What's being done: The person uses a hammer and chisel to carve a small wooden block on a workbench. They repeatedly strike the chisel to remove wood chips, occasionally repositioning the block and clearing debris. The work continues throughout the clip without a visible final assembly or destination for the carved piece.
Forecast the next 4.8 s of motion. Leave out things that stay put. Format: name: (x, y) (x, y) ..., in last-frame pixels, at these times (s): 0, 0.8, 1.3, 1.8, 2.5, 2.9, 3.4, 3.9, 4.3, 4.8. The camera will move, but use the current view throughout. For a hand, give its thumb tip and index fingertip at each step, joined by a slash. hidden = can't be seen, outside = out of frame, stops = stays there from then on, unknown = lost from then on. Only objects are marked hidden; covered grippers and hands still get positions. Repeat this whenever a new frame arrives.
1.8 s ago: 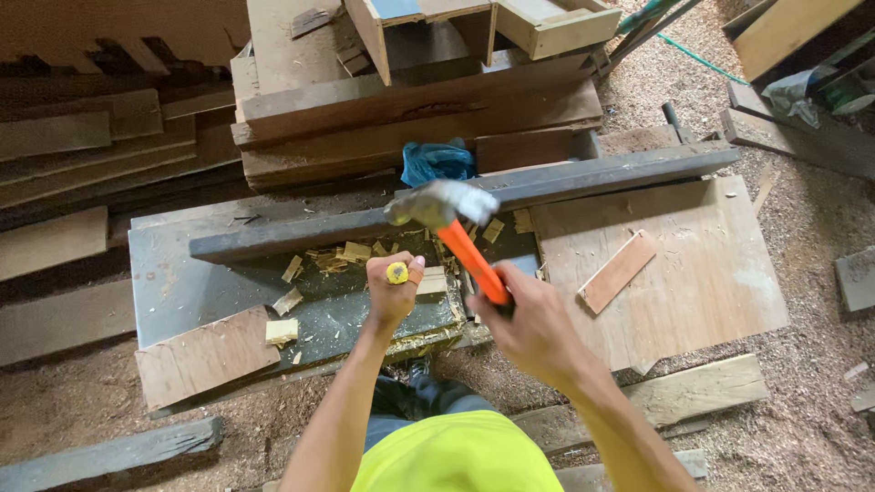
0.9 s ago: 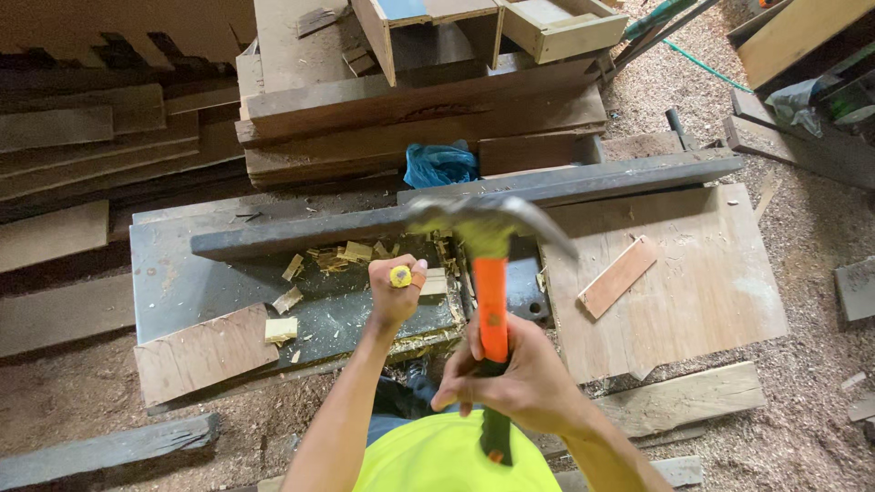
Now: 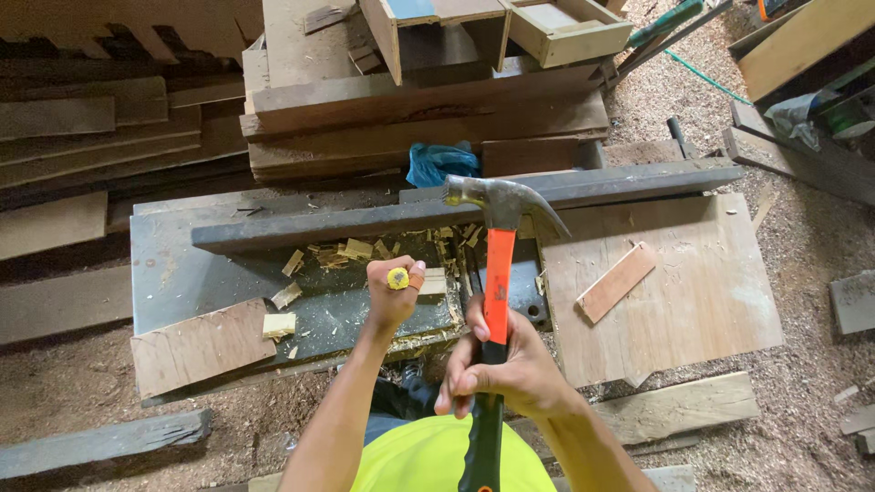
orange-handled claw hammer: (496, 303) (465, 309) (465, 306) (534, 276) (476, 271) (471, 270) (461, 277) (436, 280) stops
yellow-handled chisel: (398, 279) (406, 280) (420, 284) (405, 274) (408, 273) (396, 281) (324, 290) (354, 285) (260, 340) (316, 329)
small notched wooden block: (433, 282) (433, 282) (433, 282) (433, 282) (483, 266) (489, 263) (452, 276) (423, 283) stops
left hand: (421, 260)/(409, 283) (432, 269)/(436, 266) (446, 273)/(449, 282) (429, 260)/(415, 283) (430, 259)/(420, 280) (420, 263)/(412, 284) (353, 270)/(358, 296) (376, 258)/(378, 285) (286, 312)/(291, 337) (332, 296)/(343, 312)
right hand: (461, 379)/(486, 335) (475, 328)/(474, 331) (482, 327)/(480, 343) (513, 281)/(530, 300) (468, 288)/(487, 290) (465, 283)/(480, 286) (440, 296)/(457, 291) (420, 296)/(436, 292) stops

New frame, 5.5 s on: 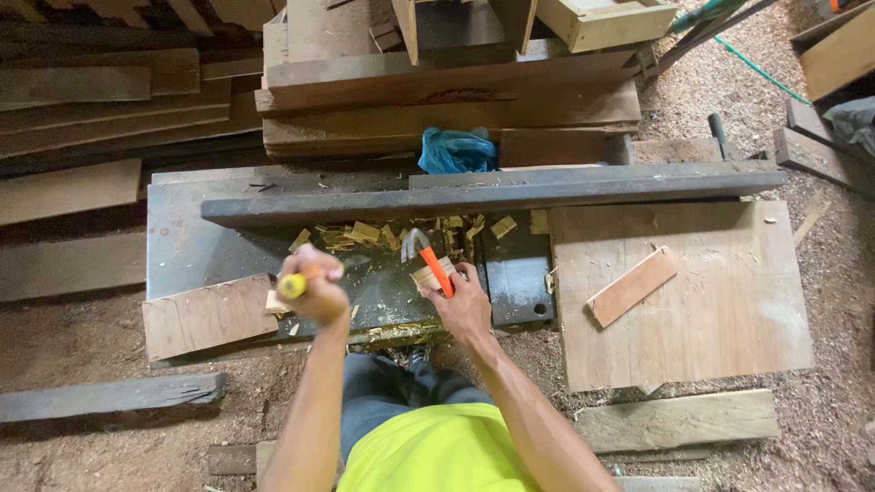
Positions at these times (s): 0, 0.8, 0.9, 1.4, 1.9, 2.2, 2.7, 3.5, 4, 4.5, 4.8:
yellow-handled chisel: (291, 286) (288, 352) (311, 325) (311, 382) (356, 327) (310, 355) (473, 387) (408, 324) (383, 332) (410, 333) (361, 359)
left hand: (308, 254)/(320, 277) (311, 317)/(322, 340) (328, 293)/(345, 312) (333, 342)/(344, 353) (376, 297)/(383, 302) (356, 326)/(359, 347) (496, 372)/(470, 381) (434, 307)/(437, 317) (412, 312)/(416, 325) (435, 312)/(440, 323) (387, 333)/(396, 338)

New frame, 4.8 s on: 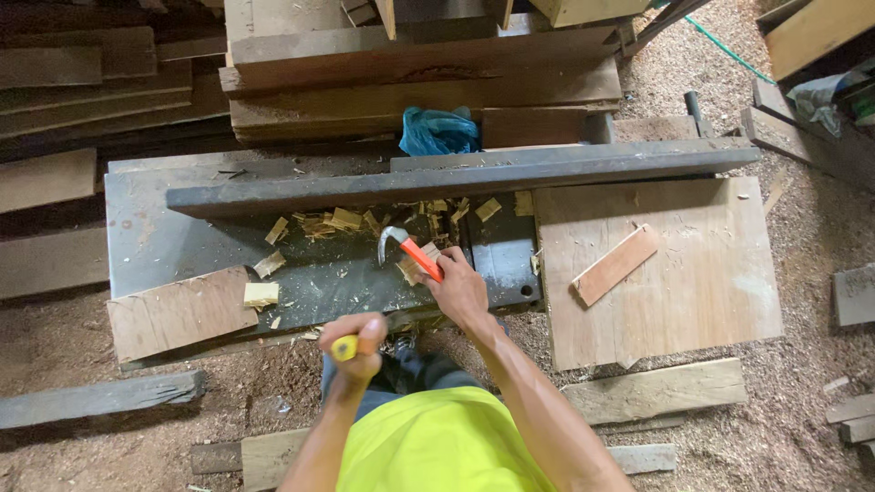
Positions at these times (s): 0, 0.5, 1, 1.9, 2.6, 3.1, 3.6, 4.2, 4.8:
orange-handled claw hammer: (422, 260) (421, 259) (422, 259) (422, 262) (458, 263) (529, 237) (526, 265) (491, 253) (483, 243)
yellow-handled chisel: (344, 348) (361, 337) (318, 351) (349, 303) (375, 233) (386, 229) (407, 227) (423, 229) (416, 231)
left hand: (370, 321)/(379, 325) (391, 316)/(396, 319) (345, 322)/(356, 327) (377, 275)/(378, 294) (399, 212)/(393, 239) (409, 208)/(403, 235) (425, 214)/(419, 231) (442, 223)/(443, 231) (438, 220)/(427, 233)
right hand: (421, 277)/(436, 269) (422, 276)/(437, 270) (422, 278)/(437, 267) (417, 278)/(431, 272) (446, 276)/(451, 282) (511, 251)/(514, 257) (503, 273)/(511, 253) (491, 282)/(512, 283) (500, 287)/(505, 272)

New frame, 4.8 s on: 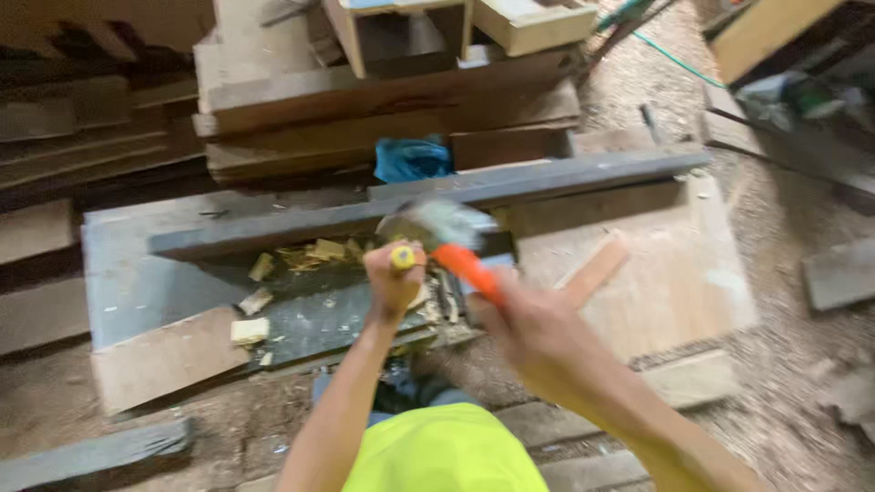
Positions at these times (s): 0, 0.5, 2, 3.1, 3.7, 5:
orange-handled claw hammer: (466, 267) (464, 283) (556, 269) (466, 283) (458, 297) (531, 263)
yellow-handled chisel: (402, 257) (406, 264) (401, 265) (405, 269) (398, 257) (381, 249)
left hand: (423, 245)/(413, 259) (419, 252)/(416, 262) (415, 246)/(405, 271) (420, 253)/(423, 263) (417, 256)/(410, 264) (401, 235)/(389, 256)
right hand: (485, 306)/(489, 291) (476, 312)/(496, 313) (551, 317)/(554, 300) (482, 320)/(499, 316) (466, 332)/(484, 328) (503, 314)/(501, 309)

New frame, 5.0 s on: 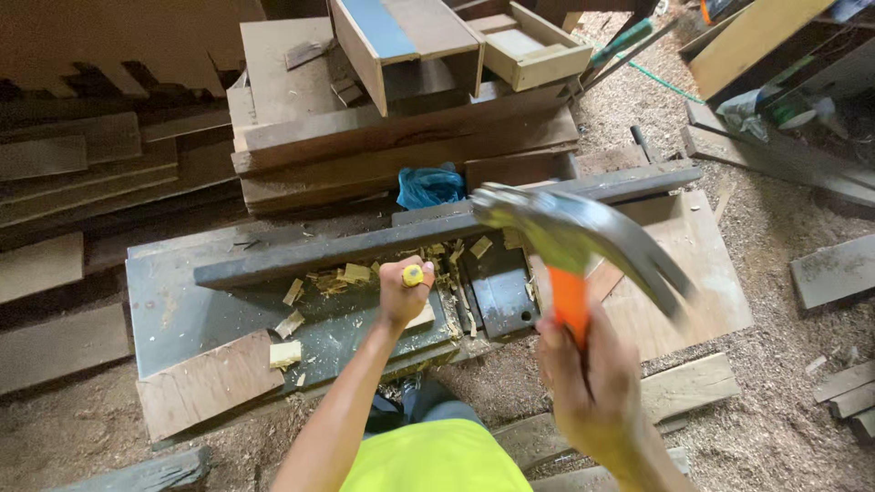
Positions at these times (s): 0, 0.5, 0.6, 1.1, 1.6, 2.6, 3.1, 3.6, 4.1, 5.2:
orange-handled claw hammer: (569, 287) (469, 301) (501, 308) (533, 296) (526, 292) (484, 313) (495, 311) (558, 338) (539, 314) (494, 315)
yellow-handled chisel: (412, 275) (420, 278) (418, 281) (430, 290) (427, 287) (423, 296) (432, 291) (424, 295) stops
left hand: (430, 261)/(418, 281) (432, 277)/(428, 284) (435, 271)/(423, 288) (446, 278)/(431, 296) (446, 275)/(432, 293) (445, 288)/(439, 295) (442, 290)/(433, 296) (443, 284)/(432, 299) (440, 279)/(427, 299) (439, 289)/(432, 297)
right hand: (548, 334)/(543, 329) (476, 326)/(485, 330) (497, 336)/(501, 328) (536, 334)/(539, 326) (536, 326)/(540, 308) (497, 334)/(510, 326) (501, 336)/(506, 313) (517, 337)/(523, 330) (547, 343)/(552, 339) (501, 335)/(500, 332)

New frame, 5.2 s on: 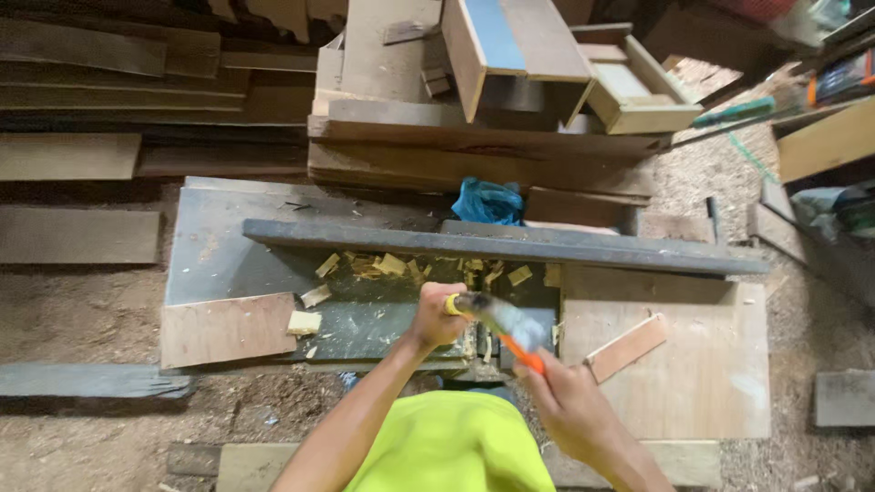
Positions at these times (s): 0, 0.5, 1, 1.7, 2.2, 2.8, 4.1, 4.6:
orange-handled claw hammer: (520, 350) (642, 439) (615, 426) (498, 385) (485, 351) (478, 342) (566, 398) (610, 412)
yellow-handled chisel: (454, 303) (454, 304) (454, 306) (450, 308) (409, 279) (424, 321) (446, 321) (454, 326)
left hand: (470, 307)/(462, 313) (475, 296)/(457, 314) (475, 296)/(455, 312) (468, 298)/(448, 315) (432, 266)/(422, 290) (450, 305)/(443, 321) (470, 308)/(462, 322) (473, 317)/(457, 330)
right hand: (522, 373)/(520, 368) (572, 399)/(584, 416) (533, 369)/(544, 389) (490, 392)/(510, 408) (481, 354)/(505, 387) (478, 345)/(499, 381) (525, 381)/(522, 380) (592, 411)/(568, 396)

